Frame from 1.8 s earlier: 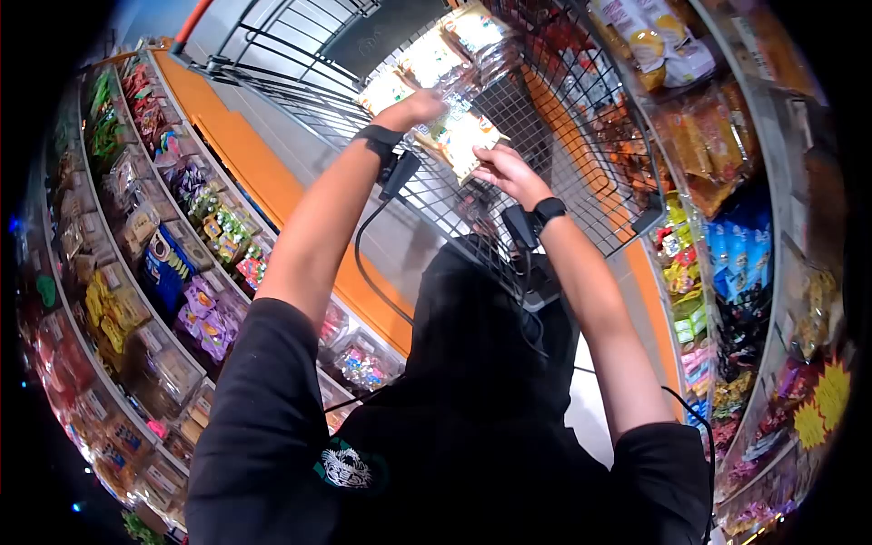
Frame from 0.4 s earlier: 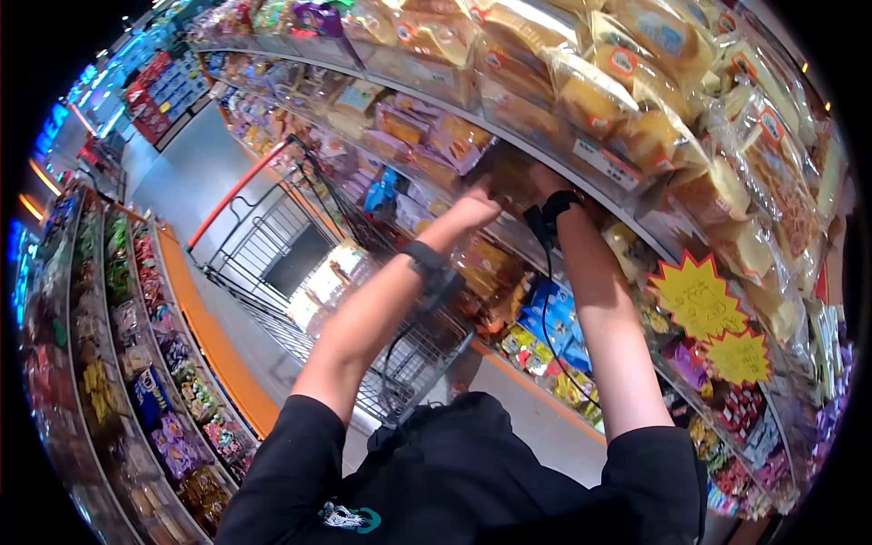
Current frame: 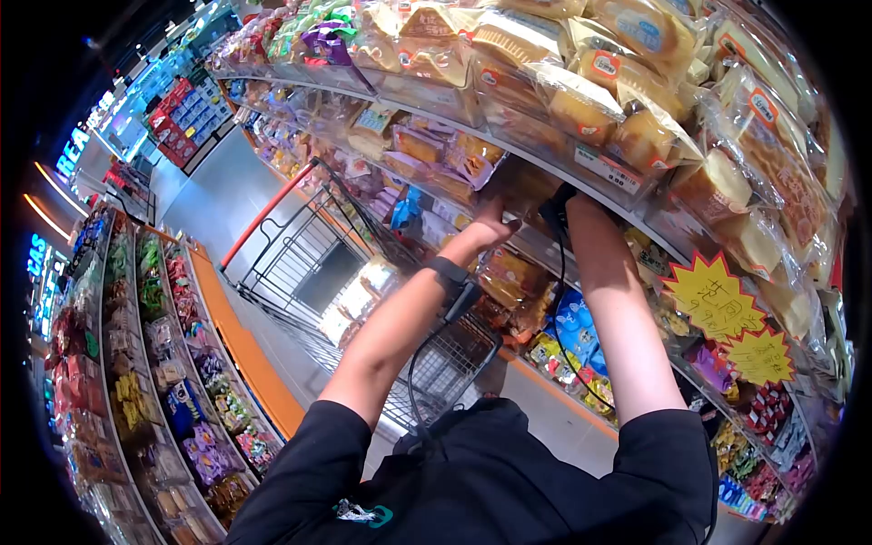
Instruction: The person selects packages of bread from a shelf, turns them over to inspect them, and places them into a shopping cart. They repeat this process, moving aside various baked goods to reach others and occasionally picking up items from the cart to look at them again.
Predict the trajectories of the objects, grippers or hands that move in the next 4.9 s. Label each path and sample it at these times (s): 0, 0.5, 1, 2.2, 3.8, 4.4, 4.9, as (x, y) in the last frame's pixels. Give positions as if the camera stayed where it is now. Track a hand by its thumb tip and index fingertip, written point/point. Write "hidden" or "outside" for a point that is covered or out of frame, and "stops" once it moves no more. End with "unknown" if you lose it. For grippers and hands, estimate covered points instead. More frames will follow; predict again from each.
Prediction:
pair of cream and blue bread packs: hidden hidden (525, 190) (471, 282) hidden (342, 349) (343, 333)
left hand: (516, 221)/(515, 197) (517, 211)/(510, 193) (507, 214)/(501, 202) (466, 293)/(481, 261) unknown
right hand: (546, 154)/(554, 151) (534, 172)/(541, 172) (533, 197)/(555, 199) (479, 286)/(498, 259) unknown

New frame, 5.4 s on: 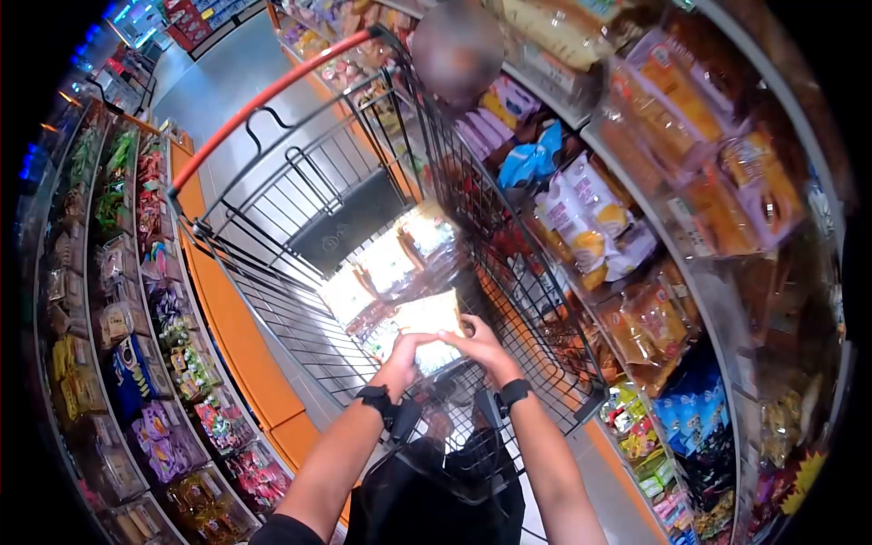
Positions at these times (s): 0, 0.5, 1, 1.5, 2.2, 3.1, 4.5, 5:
pair of cream and blue bread packs: (432, 328) (433, 307) (432, 313) (439, 305) (438, 314) (438, 314) (438, 314) hidden
cream milk bread pack: hidden hidden hidden hidden hidden hidden (704, 396) (496, 503)
cream milk bread pack: hidden hidden hidden hidden hidden hidden (694, 519) (705, 534)
left hand: (433, 334)/(439, 329) (436, 315)/(424, 314) (428, 323)/(415, 322) (443, 315)/(409, 301) (467, 359)/(458, 334) (425, 395)/(421, 376) (657, 456)/(673, 401) outside/(468, 449)
right hand: (442, 334)/(460, 318) (449, 308)/(455, 294) (452, 312)/(453, 305) (454, 315)/(459, 289) (631, 358)/(633, 346) (779, 305)/(791, 301) outside/(736, 473) (748, 537)/(764, 466)

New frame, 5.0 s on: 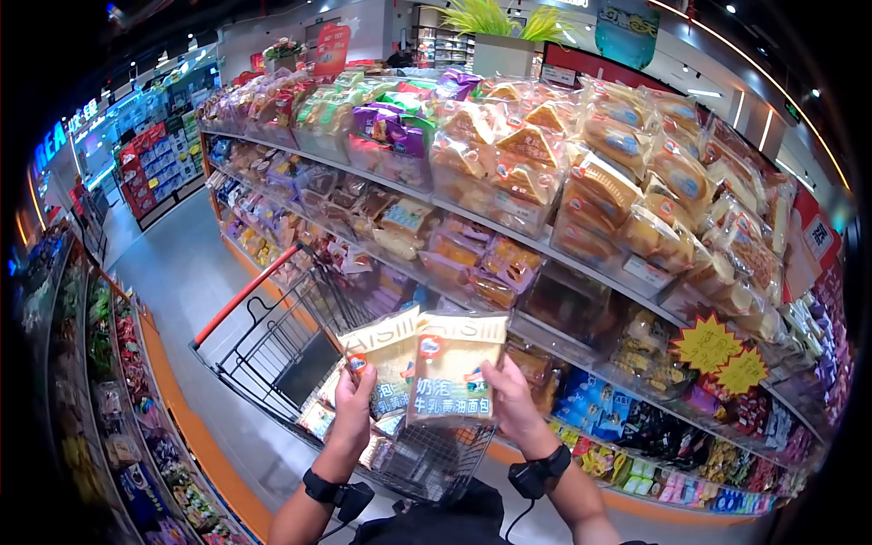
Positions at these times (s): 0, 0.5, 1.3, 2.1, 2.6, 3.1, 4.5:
cream milk bread pack: (381, 362) (375, 361) (363, 357) (388, 360) (382, 360) (411, 364) (409, 397)
cream milk bread pack: (456, 368) (413, 366) (437, 351) (459, 348) (476, 345) (462, 380) (433, 402)
left hand: (371, 367)/(374, 356) (388, 372)/(387, 360) (355, 372)/(363, 349) (380, 374)/(391, 345) (384, 375)/(358, 342) (393, 368)/(391, 362) (404, 397)/(391, 388)
right hand: (484, 364)/(476, 347) (431, 356)/(440, 337) (485, 356)/(427, 346) unknown

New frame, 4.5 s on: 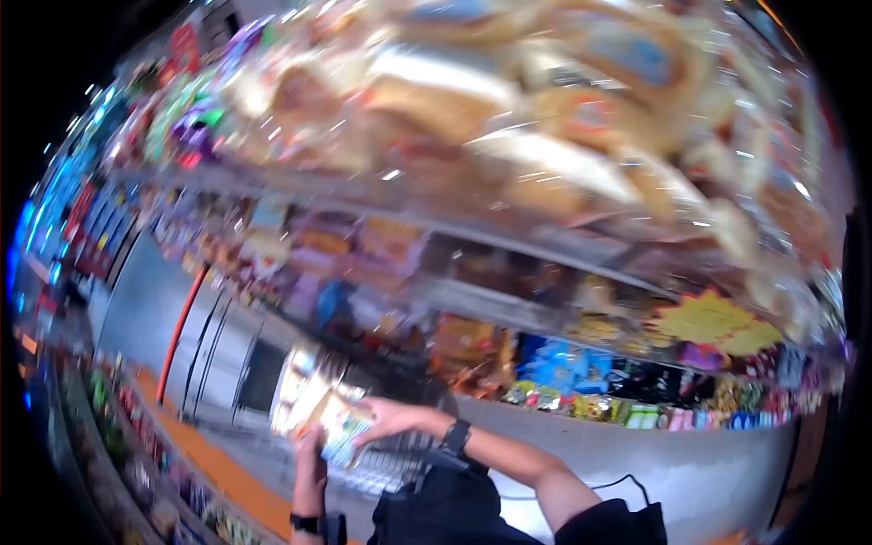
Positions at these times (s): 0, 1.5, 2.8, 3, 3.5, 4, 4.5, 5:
cream milk bread pack: (345, 429) (330, 395) stops
left hand: (317, 427)/(311, 412) (336, 403)/(335, 405) (359, 404)/(351, 398) (360, 401)/(355, 396) (348, 412)/(346, 408) (345, 407)/(343, 404) (351, 412)/(350, 407) (331, 431)/(341, 428)
right hand: (356, 442)/(352, 410) (341, 387)/(338, 377) (517, 242)/(522, 224) (522, 238)/(531, 223) (512, 260)/(535, 246) (522, 287)/(531, 252) (412, 372)/(433, 355) (395, 411)/(405, 405)

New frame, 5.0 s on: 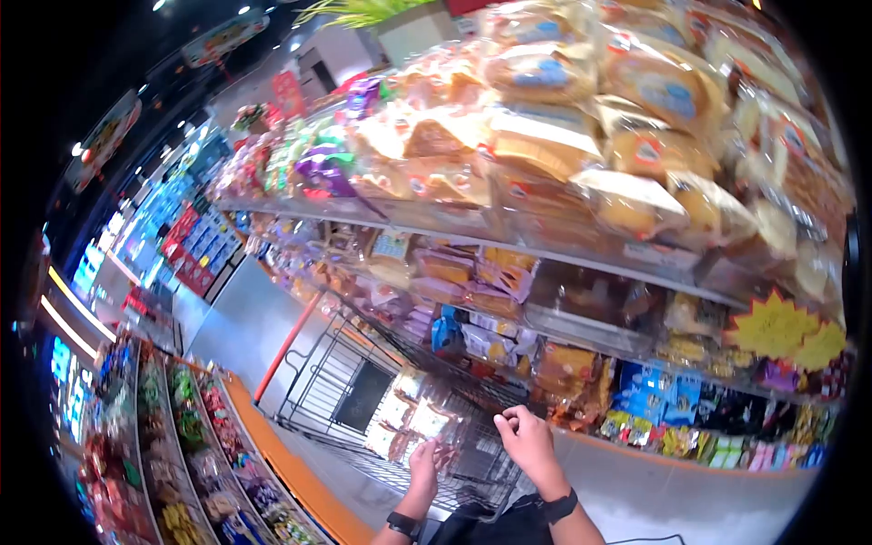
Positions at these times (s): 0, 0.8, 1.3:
left hand: (431, 442)/(440, 441) (322, 435)/(331, 432) (329, 344)/(332, 330)
right hand: (499, 420)/(508, 417) (354, 414)/(366, 404) (381, 279)/(390, 278)

